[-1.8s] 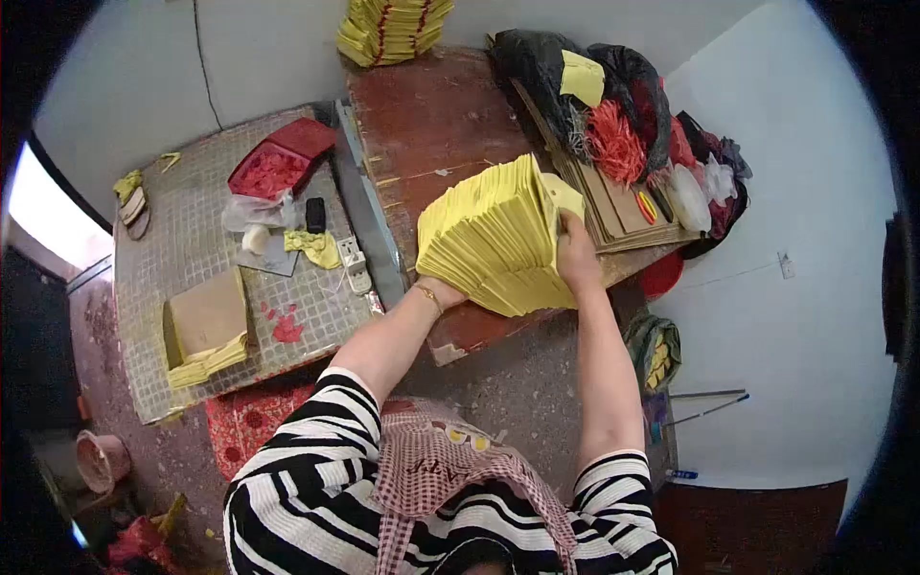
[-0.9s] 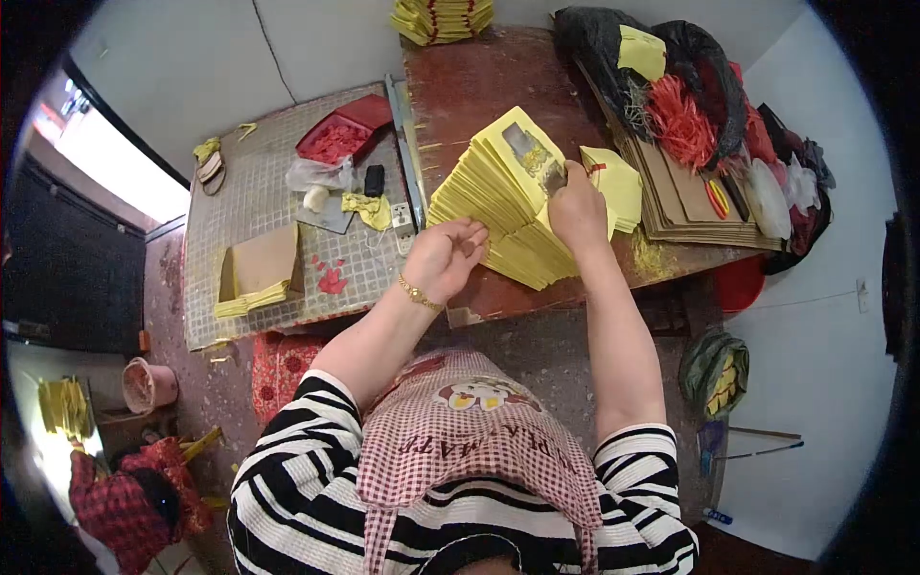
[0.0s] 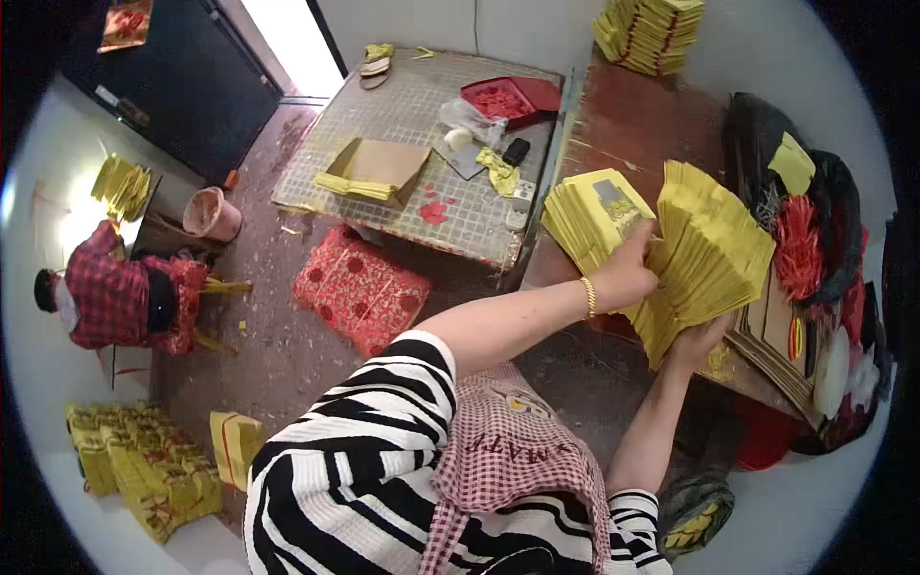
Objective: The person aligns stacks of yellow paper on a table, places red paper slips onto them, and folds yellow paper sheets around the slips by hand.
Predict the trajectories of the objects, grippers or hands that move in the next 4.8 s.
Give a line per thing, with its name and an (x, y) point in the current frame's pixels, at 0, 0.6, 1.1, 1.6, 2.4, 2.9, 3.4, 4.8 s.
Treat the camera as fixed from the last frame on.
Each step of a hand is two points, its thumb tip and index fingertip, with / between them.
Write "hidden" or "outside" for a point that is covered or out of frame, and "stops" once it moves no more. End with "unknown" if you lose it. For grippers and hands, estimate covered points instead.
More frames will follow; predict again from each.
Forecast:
thick stack of folded yellow paper: (701, 256) (523, 171) (327, 169) (358, 147) (359, 162) (364, 164) (366, 166) (365, 172)
left hand: (647, 278)/(662, 231) (470, 257)/(488, 163) (336, 207)/(335, 190) (351, 148)/(347, 142) (353, 170)/(350, 168) (354, 175)/(354, 172) (337, 180)/(354, 184) (254, 172)/(271, 163)
right hand: (710, 295)/(719, 273) (576, 239)/(627, 202) (373, 145)/(372, 126) (379, 125)/(377, 127) (371, 142)/(374, 147) (373, 141)/(375, 146) (374, 142)/(380, 145) (378, 145)/(384, 143)

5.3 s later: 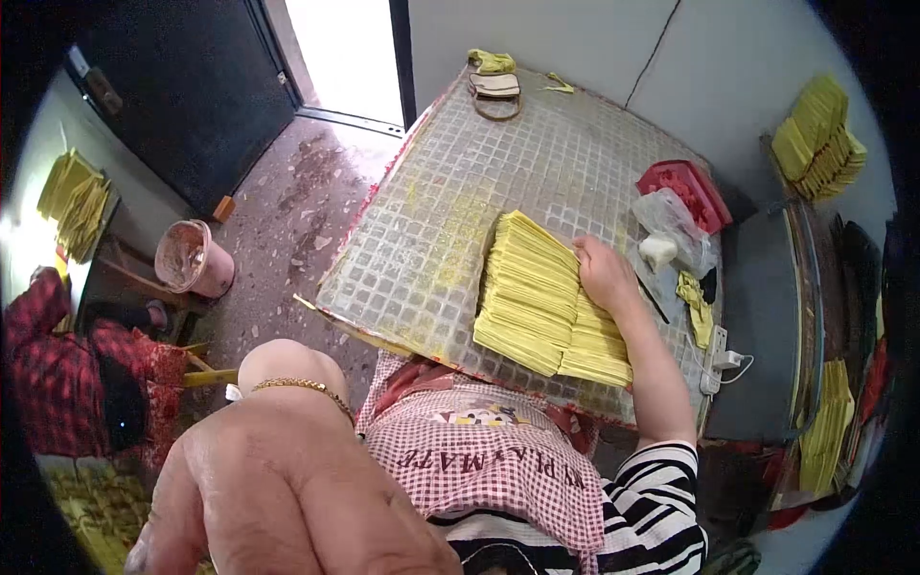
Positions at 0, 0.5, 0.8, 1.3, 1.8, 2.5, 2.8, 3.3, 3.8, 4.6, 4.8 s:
thick stack of folded yellow paper: (553, 302) (551, 305) (555, 303) (556, 297) (559, 304) (543, 329) (553, 325) (554, 325) (543, 326) stops
left hand: (256, 522)/outside (502, 119)/(514, 115) (489, 126)/(487, 123) (525, 140)/(525, 142) (501, 188)/(517, 205) (479, 216)/(492, 231) (469, 212)/(483, 217) (474, 258)/(484, 249) (453, 250)/(466, 242) (357, 218)/(347, 212) (357, 218)/(347, 217)
right hand: (585, 253)/(580, 245) (584, 257)/(583, 251) (586, 256)/(583, 247) (586, 255)/(585, 240) (647, 248)/(635, 241) (641, 269)/(631, 262) (660, 348)/(663, 314) (587, 382)/(625, 341) (642, 396)/(657, 376) (661, 413)/(661, 401) (658, 416)/(657, 404)

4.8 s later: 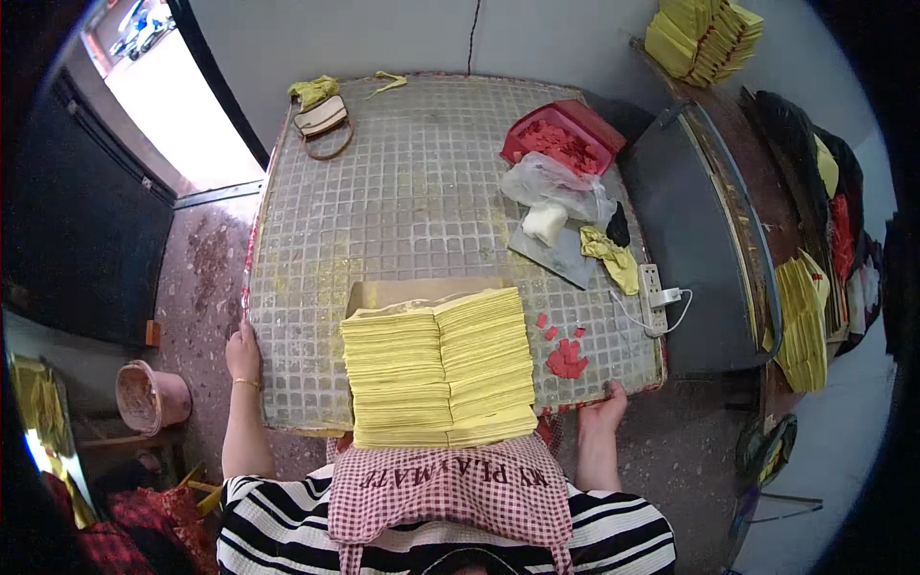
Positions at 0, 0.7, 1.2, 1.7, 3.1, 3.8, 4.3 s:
left hand: (246, 324)/(239, 324) (244, 324)/(249, 342) (245, 317)/(251, 342) (245, 312)/(252, 336) (274, 336)/(265, 321) (302, 357)/(310, 340) (335, 370)/(337, 336)
right hand: (611, 382)/(606, 368) (613, 381)/(609, 370) (606, 385)/(603, 372) (603, 387)/(600, 373) (590, 389)/(583, 385) (545, 443)/(544, 439) (527, 275)/(504, 264)

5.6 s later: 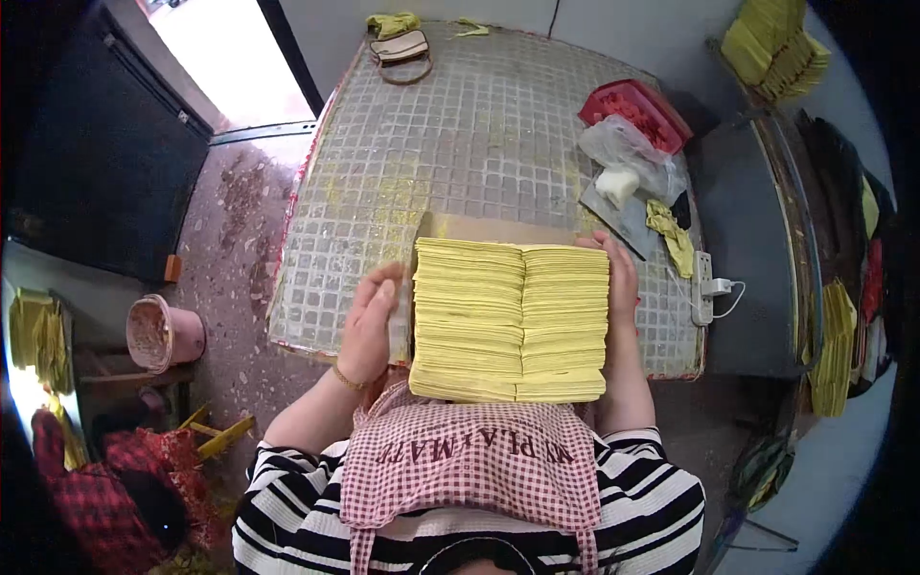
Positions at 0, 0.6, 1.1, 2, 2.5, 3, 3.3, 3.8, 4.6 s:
left hand: (386, 287)/(399, 268) (408, 223)/(424, 215) (412, 218)/(425, 207) (410, 234)/(431, 233) (525, 225)/(511, 221) (536, 286)/(521, 254) stops
right hand: (609, 241)/(594, 234) (607, 255)/(596, 243) (606, 247)/(595, 238) (603, 264)/(592, 252) (601, 251)/(587, 236) (668, 126)/(674, 120) (631, 138)/(641, 130) (641, 124)/(645, 118) (669, 124)/(673, 113)

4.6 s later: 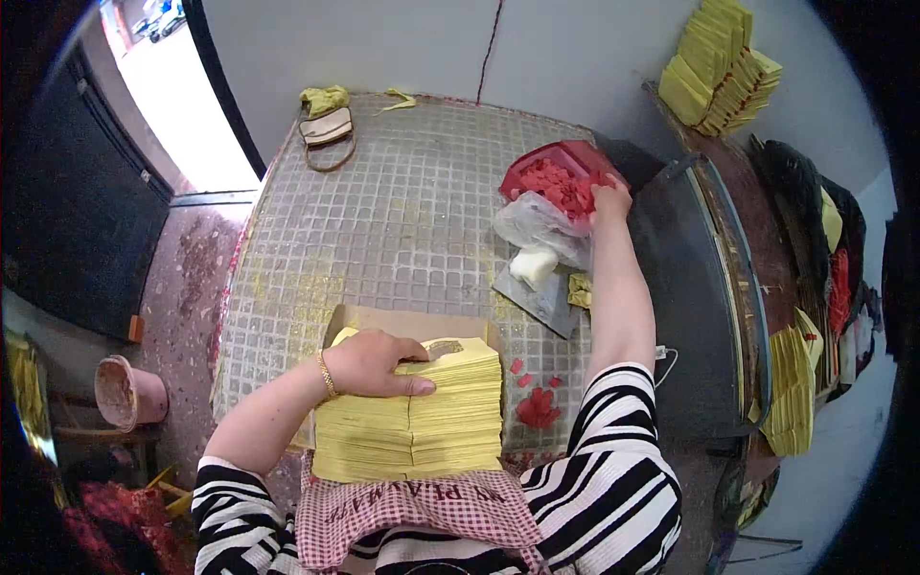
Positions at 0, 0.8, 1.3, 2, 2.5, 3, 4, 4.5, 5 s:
handful of red paper slips: (601, 194) (389, 429) (398, 435) stops
left hand: (429, 388)/(417, 357) (366, 349)/(366, 326) (398, 404)/(397, 387) (387, 408)/(392, 402) (380, 385)/(382, 380) (386, 314)/(389, 314) (389, 337)/(385, 328) (393, 323)/(391, 316) (400, 336)/(397, 334)
right hand: (596, 187)/(601, 173) (394, 434)/(382, 382) (448, 422)/(450, 378) (531, 369)/(538, 350) (501, 287)/(549, 267) (469, 324)/(461, 314) (433, 325)/(433, 306) (436, 334)/(429, 314) (430, 335)/(425, 314)

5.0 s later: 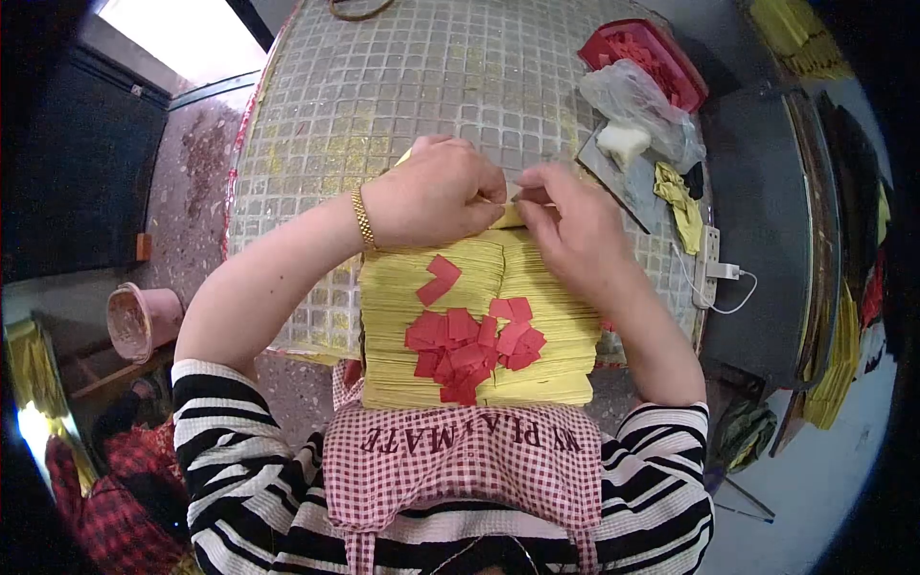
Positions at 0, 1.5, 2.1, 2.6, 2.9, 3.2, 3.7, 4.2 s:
few folded yellow paper sheets: (506, 214) (508, 220) (506, 210) (509, 183) (498, 179) (502, 180) (511, 185) (513, 189)
left hand: (486, 211)/(480, 207) (497, 216)/(489, 215) (494, 206)/(484, 208) (489, 197)/(494, 167) (467, 208)/(453, 209) (492, 209)/(473, 212) (500, 200)/(481, 206) (497, 205)/(490, 203)
right hand: (532, 212)/(526, 182) (541, 208)/(536, 181) (537, 215)/(529, 188) (520, 215)/(526, 221) (530, 227)/(521, 200) (534, 217)/(523, 187) (530, 206)/(527, 173) (527, 214)/(524, 181)

